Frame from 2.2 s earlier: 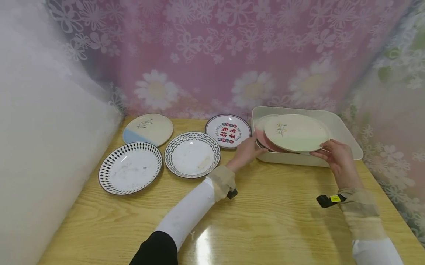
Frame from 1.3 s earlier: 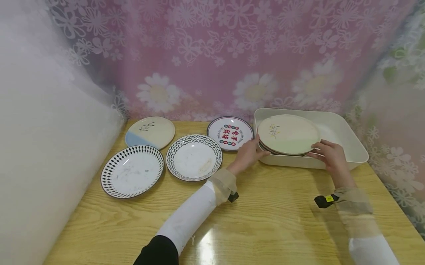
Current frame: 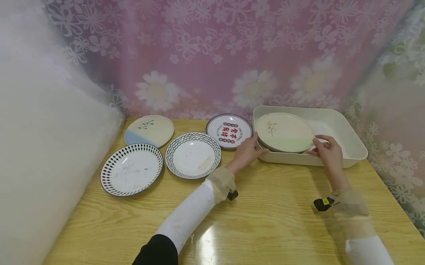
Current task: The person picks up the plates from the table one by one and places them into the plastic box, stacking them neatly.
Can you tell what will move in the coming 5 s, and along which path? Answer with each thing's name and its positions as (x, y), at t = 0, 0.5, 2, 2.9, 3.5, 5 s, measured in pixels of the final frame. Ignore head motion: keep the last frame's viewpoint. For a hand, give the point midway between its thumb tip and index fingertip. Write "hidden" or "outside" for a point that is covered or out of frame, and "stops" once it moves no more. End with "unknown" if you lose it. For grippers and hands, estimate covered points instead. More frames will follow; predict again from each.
white plate with wavy black rim pattern: (193, 155) (193, 155) (193, 155) (196, 150) (223, 144) (266, 141)
left hand: (266, 140) (259, 136) (182, 142) (180, 140) (202, 136) (238, 128)
right hand: (316, 137) (312, 144) (300, 155) (300, 153) (278, 142) (300, 144)

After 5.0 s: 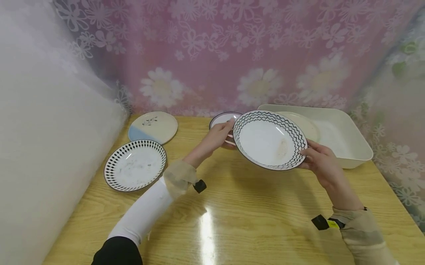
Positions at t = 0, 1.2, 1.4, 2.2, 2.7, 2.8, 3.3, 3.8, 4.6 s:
white plate with wavy black rim pattern: (270, 140) (298, 127) (297, 127) (288, 127) stops
left hand: (242, 126) (270, 139) (270, 139) (269, 139) (269, 139) (269, 141) (249, 134) (179, 123) (112, 165)
right hand: (305, 143) (326, 135) (324, 136) (316, 132) (321, 132) (323, 132) (331, 138) (332, 145) (329, 146)

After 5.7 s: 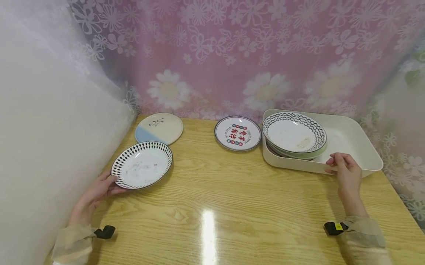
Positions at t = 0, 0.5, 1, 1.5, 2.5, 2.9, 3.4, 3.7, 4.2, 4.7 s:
white plate with black diamond rim pattern: (141, 165) (149, 159) (177, 152) (219, 156) (235, 175) (240, 168) (264, 142) (285, 127) (300, 123) (300, 130)
left hand: (125, 171) (131, 166) (158, 156) (195, 153) (213, 166) (215, 161) (231, 146) (245, 147) (262, 145) (272, 143)
right hand: (336, 154) (339, 152) (321, 147) (274, 154) (268, 174) (275, 167) (303, 146) (321, 134) (332, 130) (333, 134)

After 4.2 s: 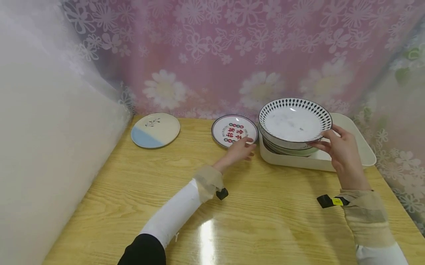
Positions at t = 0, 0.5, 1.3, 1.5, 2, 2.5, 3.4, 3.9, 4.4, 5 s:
white plate with black diamond rim pattern: (296, 121) (296, 127) (292, 129) stops
left hand: (259, 143) (269, 141) (269, 141) (269, 142) (269, 141) (259, 135) (142, 123) (139, 143) (139, 144) (141, 141)
right hand: (327, 127) (328, 132) (323, 135) (322, 135) (328, 135) (332, 145) (321, 159) stops

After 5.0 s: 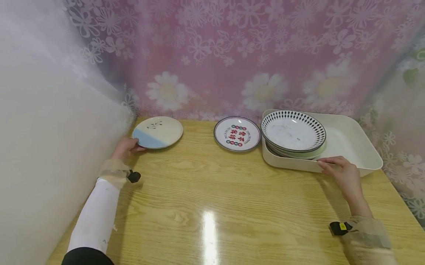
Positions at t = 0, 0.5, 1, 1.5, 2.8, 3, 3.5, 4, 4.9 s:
cream and blue plate: (157, 132) (158, 131) (167, 125) (202, 134) (232, 169) (234, 167) (252, 142) (286, 116) (307, 126)
left hand: (144, 143) (142, 139) (152, 135) (179, 139) (207, 173) (209, 172) (224, 145) (246, 127) (267, 140)
right hand: (323, 162) (323, 162) (325, 158) (315, 152) (265, 173) (268, 171) (287, 150) (322, 129) (337, 135)

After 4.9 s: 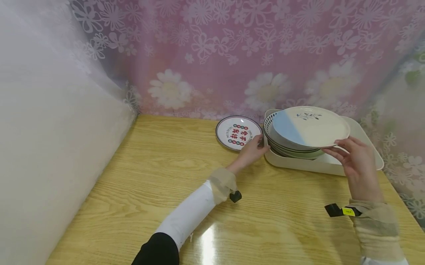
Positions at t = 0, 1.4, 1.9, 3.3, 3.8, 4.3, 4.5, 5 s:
cream and blue plate: (311, 127) (302, 130) (297, 129) stops
small white plate with red characters: (239, 133) (239, 133) (239, 133) (240, 133) (241, 133) (234, 129) (229, 127) (233, 134)
left hand: (269, 140) (270, 138) (271, 138) (219, 135) (227, 140) (219, 135) (214, 133) (212, 139)
right hand: (341, 135) (329, 137) (332, 135) (340, 145) (337, 149) (337, 152) (336, 154) (311, 153)

